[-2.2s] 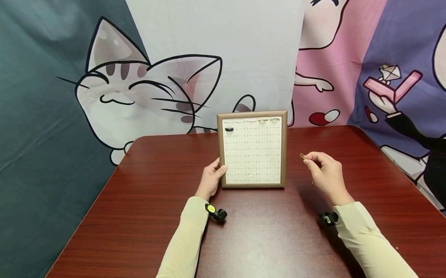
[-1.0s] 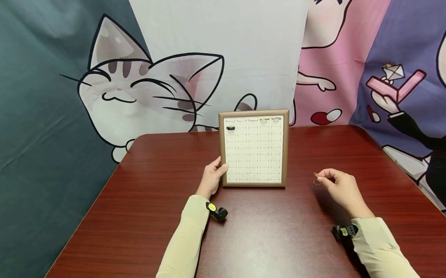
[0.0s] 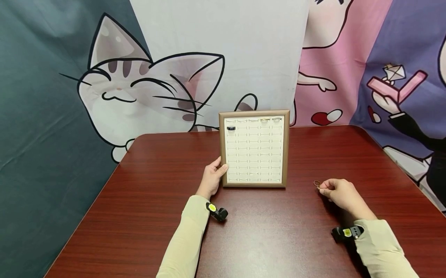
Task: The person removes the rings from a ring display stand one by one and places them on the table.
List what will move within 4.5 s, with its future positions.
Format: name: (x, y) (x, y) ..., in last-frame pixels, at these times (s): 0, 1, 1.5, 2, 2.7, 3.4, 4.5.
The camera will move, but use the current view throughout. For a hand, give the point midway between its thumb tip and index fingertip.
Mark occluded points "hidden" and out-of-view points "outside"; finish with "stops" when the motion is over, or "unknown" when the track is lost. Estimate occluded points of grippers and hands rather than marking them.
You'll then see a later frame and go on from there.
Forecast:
right hand: (322, 193) (321, 197) (322, 198) (321, 198) (321, 197) (302, 160) (268, 121)

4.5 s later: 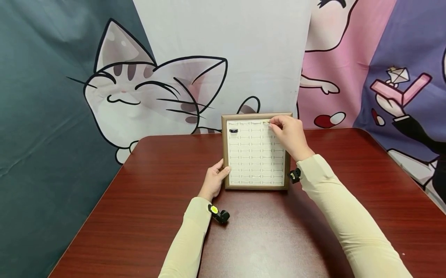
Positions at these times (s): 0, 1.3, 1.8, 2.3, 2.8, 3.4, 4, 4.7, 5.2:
thin gold ring: (267, 122) (266, 123) (267, 122) (266, 123) (276, 128) (315, 152) (336, 170) (338, 182) (335, 192)
right hand: (270, 123) (268, 123) (270, 124) (271, 125) (281, 129) (320, 155) (340, 175) (342, 187) (340, 198)

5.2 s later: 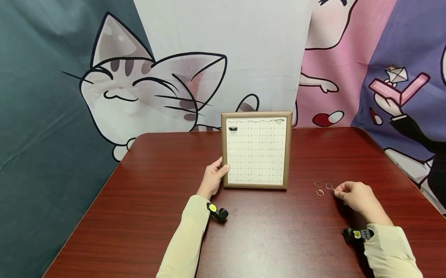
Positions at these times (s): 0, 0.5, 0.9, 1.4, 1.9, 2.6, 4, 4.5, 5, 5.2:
right hand: (338, 196) (335, 200) (334, 200) (334, 199) (317, 169) (290, 135) (281, 121) stops

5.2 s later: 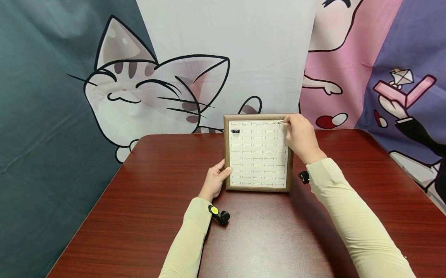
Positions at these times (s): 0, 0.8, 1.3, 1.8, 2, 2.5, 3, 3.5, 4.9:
silver ring: (282, 123) (298, 139) (317, 163) (325, 182) (323, 189) (324, 203) (327, 209) (328, 209) hidden
right hand: (287, 123) (303, 141) (322, 166) (330, 186) (329, 193) (329, 207) (331, 212) (332, 213) (270, 165)

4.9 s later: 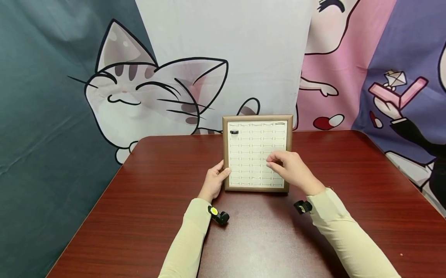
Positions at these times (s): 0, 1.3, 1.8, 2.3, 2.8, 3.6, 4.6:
right hand: (268, 165) (237, 134) (236, 133) (236, 132) (237, 134) (238, 135) (245, 139)

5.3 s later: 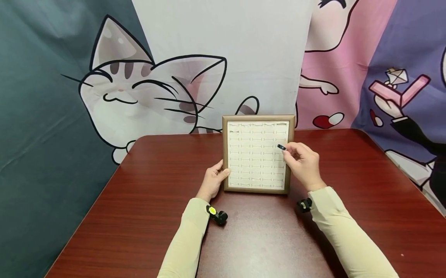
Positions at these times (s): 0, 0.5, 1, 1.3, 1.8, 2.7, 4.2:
black ring: (282, 147) (313, 160) (334, 173) (341, 178) (344, 187) (339, 199) (339, 205)
right hand: (286, 151) (317, 164) (340, 178) (348, 183) (349, 193) (344, 204) (344, 213)

